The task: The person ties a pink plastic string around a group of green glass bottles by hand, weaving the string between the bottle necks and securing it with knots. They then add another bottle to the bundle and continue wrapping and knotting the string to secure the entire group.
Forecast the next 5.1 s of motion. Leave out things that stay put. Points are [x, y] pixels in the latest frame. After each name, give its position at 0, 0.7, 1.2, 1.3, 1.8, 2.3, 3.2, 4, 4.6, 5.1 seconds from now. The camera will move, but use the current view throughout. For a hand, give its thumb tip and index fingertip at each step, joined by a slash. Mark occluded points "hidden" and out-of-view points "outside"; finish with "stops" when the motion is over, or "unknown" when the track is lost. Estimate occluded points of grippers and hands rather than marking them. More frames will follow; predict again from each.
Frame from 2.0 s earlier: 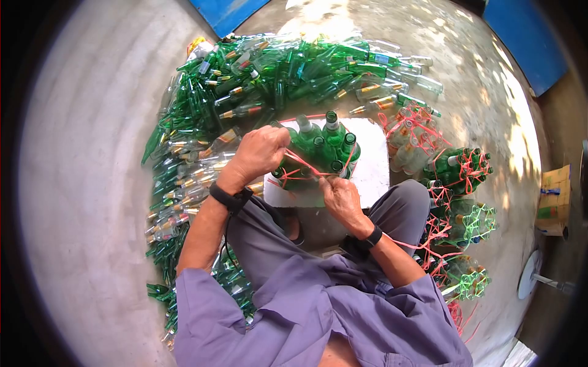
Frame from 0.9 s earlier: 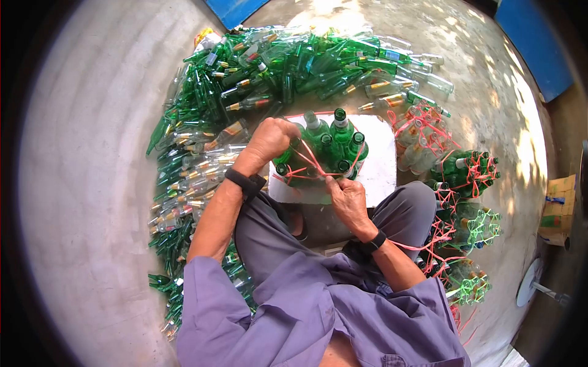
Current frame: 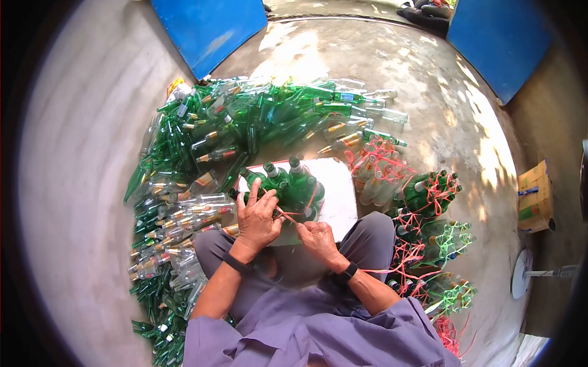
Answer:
left hand: [279, 219]/[276, 200] [282, 216]/[275, 198] [279, 227]/[276, 208] [283, 237]/[279, 225] [290, 234]/[286, 229] [299, 255]/[294, 250] [279, 221]/[274, 203] [277, 218]/[273, 203] stops
right hand: [299, 224]/[302, 235] [301, 231]/[304, 243] [304, 234]/[303, 246] [304, 235]/[303, 246] [297, 245]/[296, 257] [285, 218]/[280, 225] [286, 219]/[284, 223] [294, 220]/[291, 226] [295, 203]/[303, 205] [307, 199]/[312, 199]

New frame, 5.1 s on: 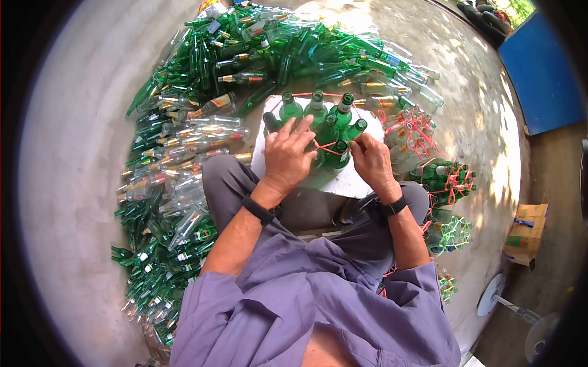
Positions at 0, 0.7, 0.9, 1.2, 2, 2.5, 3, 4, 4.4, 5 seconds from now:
bundle of green glass bottles: [313, 131] [319, 130] [317, 131] [319, 128] [322, 129] [327, 127] stops
pink plastic string: [329, 146] [347, 144] [346, 144] [347, 145] [350, 146] [348, 146] [349, 144] [340, 133] [341, 135] [345, 143]
left hand: [313, 154]/[312, 137] [332, 148]/[342, 135] [327, 148]/[345, 129] [327, 148]/[346, 128] [341, 147]/[360, 132] [335, 147]/[348, 139] [327, 136]/[334, 130] [327, 110]/[332, 113] [326, 108]/[332, 113] [346, 145]/[353, 127]
right hand: [352, 143]/[357, 145] [348, 144]/[346, 144] [346, 142]/[348, 148] [346, 143]/[357, 156] [346, 142]/[356, 153] [349, 146]/[354, 154] [366, 151]/[366, 157] [352, 143]/[350, 149] [354, 142]/[353, 149] [357, 150]/[358, 160]

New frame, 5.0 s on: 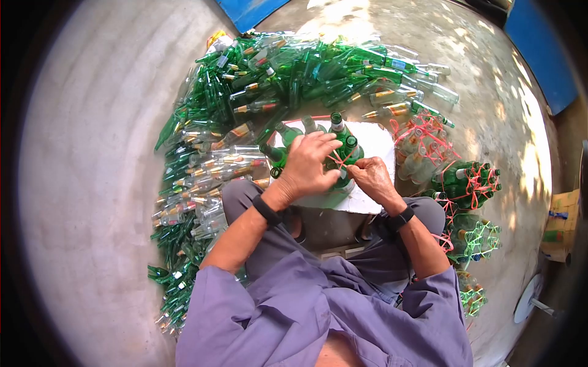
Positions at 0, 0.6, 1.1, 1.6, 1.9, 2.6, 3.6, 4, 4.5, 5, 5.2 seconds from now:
bundle of green glass bottles: [316, 153] [316, 154] [314, 157] [311, 158] [309, 156] [304, 157] [317, 144] stops
pink plastic string: [340, 162] [348, 165] [349, 165] [352, 163] [344, 148] [348, 149] [334, 165] [337, 169] [348, 163] stops
left hand: [333, 166]/[339, 147] [342, 173]/[340, 152] [341, 175]/[339, 153] [342, 175]/[340, 153] [339, 173]/[337, 151] [326, 179]/[324, 151] [288, 143]/[287, 133] [285, 137]/[283, 130] [332, 160]/[344, 142] [326, 168]/[343, 146] [330, 169]/[348, 152]
right hand: [351, 169]/[355, 177] [355, 168]/[360, 175] [358, 171]/[369, 178] [360, 166]/[374, 173] [357, 146]/[359, 145] [354, 134]/[357, 137] [352, 161]/[359, 168] [352, 169]/[350, 169] [349, 162]/[348, 164] [342, 161]/[355, 172] [341, 161]/[356, 174]

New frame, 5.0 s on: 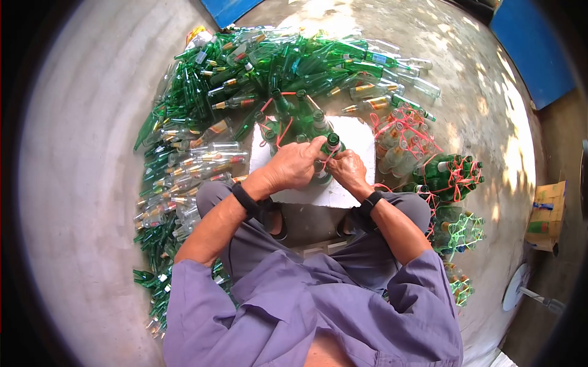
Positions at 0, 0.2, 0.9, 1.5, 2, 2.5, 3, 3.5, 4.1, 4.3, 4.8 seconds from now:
pink plastic string: [326, 161] [327, 160] [314, 152] [317, 151] [328, 159] [333, 159] [335, 156] [326, 140] [330, 149] [319, 151] [319, 152]
left hand: [305, 164]/[322, 141] [309, 165]/[327, 147] [292, 142]/[294, 138] [296, 126]/[302, 128] [322, 167]/[323, 143] [326, 169]/[324, 150] [325, 168]/[324, 148] [323, 167]/[320, 145] [320, 169]/[312, 140] [298, 187]/[273, 155] [300, 172]/[268, 143]
right hand: [321, 156]/[334, 168] [321, 156]/[336, 170] [323, 154]/[330, 164] [327, 152]/[333, 163] [337, 162]/[343, 173] [341, 163]/[350, 173] [345, 159]/[358, 167] [329, 123]/[338, 121] [339, 132]/[338, 136] [340, 133]/[340, 137] [338, 135]/[342, 140]

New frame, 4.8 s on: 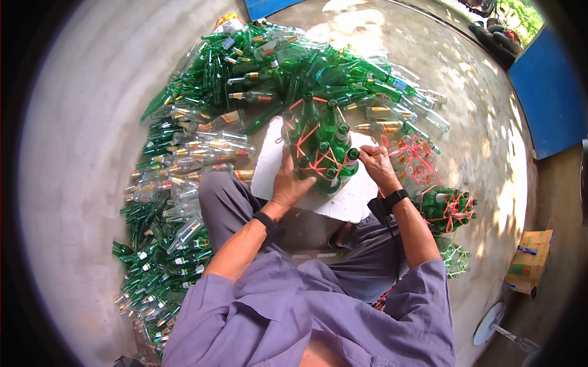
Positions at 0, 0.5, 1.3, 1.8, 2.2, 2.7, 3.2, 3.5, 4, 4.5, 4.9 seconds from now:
left hand: [313, 177]/[288, 143] [297, 169]/[298, 126] [324, 161]/[340, 150] [328, 163]/[342, 155] [317, 158]/[320, 149] [316, 157]/[316, 152] [309, 150]/[309, 143] [308, 143]/[309, 137] [312, 135]/[315, 131] [311, 136]/[318, 136] [349, 172]/[345, 155]
right hand: [357, 150]/[358, 155] [343, 165]/[346, 166] [342, 159]/[348, 168] [339, 160]/[345, 168] [341, 162]/[345, 169] [348, 161]/[353, 165] [347, 159]/[345, 160] [346, 161]/[342, 161] [344, 161]/[342, 163] [355, 164]/[354, 168] [352, 163]/[355, 170]

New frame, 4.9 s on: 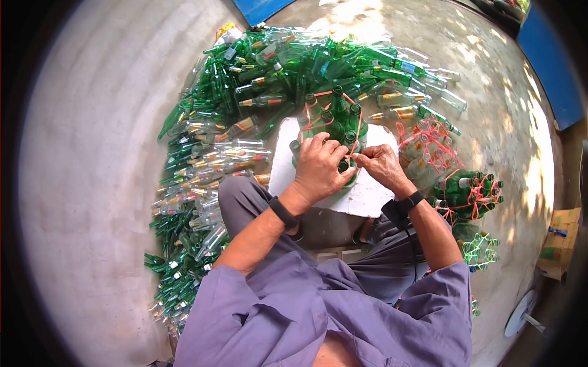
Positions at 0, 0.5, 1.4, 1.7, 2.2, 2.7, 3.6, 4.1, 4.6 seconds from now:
bundle of green glass bottles: [331, 140] [331, 140] [322, 134] [319, 134] [320, 133] [323, 133] [330, 141] [324, 138] [325, 136]
pink plastic string: [350, 156] [352, 154] [349, 135] [343, 131] [356, 128] [362, 134] [348, 150] [339, 152] [341, 150]
left hand: [352, 167]/[346, 150] [350, 168]/[344, 143] [348, 168]/[341, 133] [347, 166]/[338, 132] [347, 163]/[339, 142] [345, 168]/[342, 148] [329, 179]/[292, 152] [293, 157]/[288, 121] [277, 139]/[277, 131]
right hand: [357, 157]/[362, 164] [360, 154]/[367, 158] [356, 138]/[363, 139] [345, 124]/[351, 122] [355, 128]/[365, 129] [364, 137]/[360, 139] [362, 136]/[359, 148] [341, 153]/[347, 167] [341, 153]/[346, 161]

